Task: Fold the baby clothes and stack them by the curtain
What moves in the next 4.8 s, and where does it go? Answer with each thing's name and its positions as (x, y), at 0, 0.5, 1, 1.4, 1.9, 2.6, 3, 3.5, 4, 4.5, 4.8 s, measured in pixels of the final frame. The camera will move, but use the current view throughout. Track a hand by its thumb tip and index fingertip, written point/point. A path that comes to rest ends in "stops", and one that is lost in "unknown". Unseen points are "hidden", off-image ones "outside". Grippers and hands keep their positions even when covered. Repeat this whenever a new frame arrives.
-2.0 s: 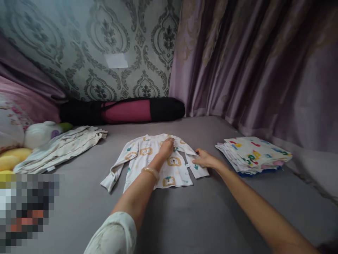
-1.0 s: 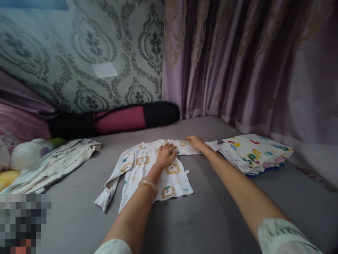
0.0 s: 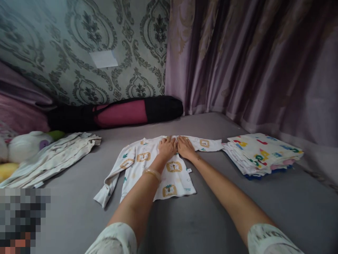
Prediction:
left hand: (176, 143)/(176, 139) (179, 146)/(179, 141) (181, 148)/(180, 141) (180, 148)/(180, 140) (175, 146)/(175, 139) (148, 145)/(145, 141) (101, 166)/(102, 170) (103, 193)/(100, 192) (67, 152)/(67, 150) (75, 157)/(74, 156) (115, 158)/(120, 155)
right hand: (178, 143)/(177, 139) (203, 142)/(206, 139) unknown

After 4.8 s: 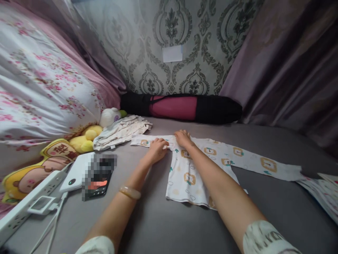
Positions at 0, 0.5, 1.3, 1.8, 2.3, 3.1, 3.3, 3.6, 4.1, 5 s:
left hand: (164, 147)/(167, 145) (168, 150)/(171, 151) (157, 147)/(156, 140) (155, 146)/(153, 138) (157, 158)/(154, 160) (168, 181)/(163, 181) (166, 183)/(162, 181) (190, 181)/(191, 181) (235, 191)/(228, 177) (259, 221)/(250, 209)
right hand: (176, 134)/(174, 136) (175, 134)/(175, 135) (163, 141)/(165, 136) (182, 145)/(186, 139) (242, 179)/(242, 183) (246, 205)/(245, 204) (247, 207)/(247, 208) (246, 179)/(241, 179) (245, 169)/(234, 163) (247, 161)/(238, 157)

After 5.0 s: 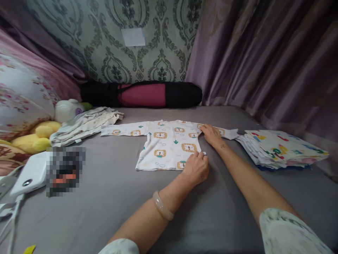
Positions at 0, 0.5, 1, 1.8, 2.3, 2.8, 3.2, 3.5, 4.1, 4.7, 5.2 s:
left hand: (210, 167)/(205, 162) (194, 154)/(195, 153) (190, 151)/(176, 141) (147, 137)/(146, 139) (150, 142)/(145, 145) (145, 142)/(141, 144) (143, 141)/(139, 143) (157, 138)/(157, 134) (164, 148)/(160, 138) (163, 152)/(161, 149) (167, 130)/(162, 125)
right hand: (205, 131)/(200, 130) (196, 132)/(193, 129) (179, 132)/(182, 127) (174, 130)/(174, 125) (145, 135)/(145, 134) (147, 132)/(144, 131) (146, 143)/(148, 135) (162, 140)/(161, 132) (176, 151)/(175, 142) (184, 151)/(181, 147) (176, 131)/(180, 125)

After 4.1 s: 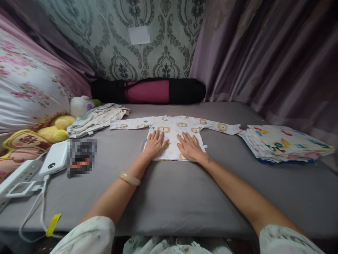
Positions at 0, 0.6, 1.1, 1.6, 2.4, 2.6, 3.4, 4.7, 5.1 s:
left hand: (168, 141)/(164, 132) (167, 145)/(164, 142) (171, 125)/(166, 120) (168, 121)/(164, 117) (169, 122)/(164, 118) (169, 122)/(164, 118) (168, 122)/(163, 118) (200, 125)/(200, 124) (203, 129)/(199, 119)
right hand: (179, 144)/(178, 136) (186, 144)/(184, 140) (179, 125)/(183, 120) (179, 122)/(183, 116) (182, 123)/(188, 118) (182, 123)/(188, 118) (190, 122)/(198, 121) (235, 117)/(233, 117) (239, 104)/(240, 104)

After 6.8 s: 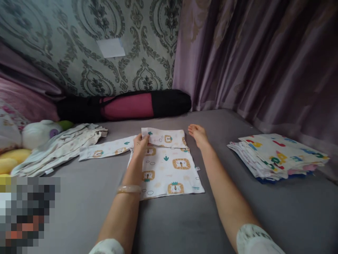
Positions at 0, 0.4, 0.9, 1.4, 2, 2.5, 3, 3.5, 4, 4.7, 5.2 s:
left hand: (151, 136)/(150, 135) (147, 138)/(147, 140) (144, 140)/(142, 133) (153, 141)/(156, 133) (151, 145)/(150, 137) (150, 143)/(150, 136) (147, 143)/(150, 138) (143, 144)/(145, 136) (142, 145)/(144, 136) (102, 146)/(93, 147) (98, 150)/(91, 153)
right hand: (193, 125)/(189, 124) (178, 138)/(176, 132) (174, 141)/(176, 134) (158, 142)/(157, 135) (167, 141)/(172, 133) (173, 136)/(177, 131) (171, 137)/(176, 130) (162, 141)/(164, 134) (154, 143)/(156, 136) (141, 145)/(143, 138) (136, 146)/(138, 139)

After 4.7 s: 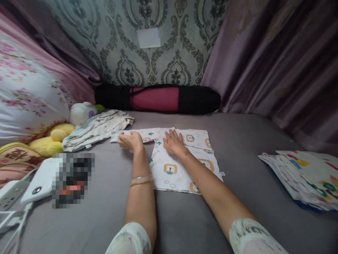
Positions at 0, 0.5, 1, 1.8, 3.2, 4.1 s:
left hand: (131, 133)/(123, 133) (126, 135)/(120, 138) (127, 125)/(123, 128) (160, 109)/(161, 106) (159, 139)/(158, 135) (174, 133)/(168, 128)
right hand: (164, 138)/(166, 132) (160, 139)/(161, 132) (160, 134)/(159, 134) (159, 138)/(160, 132) (199, 136)/(199, 134) (181, 138)/(183, 131)

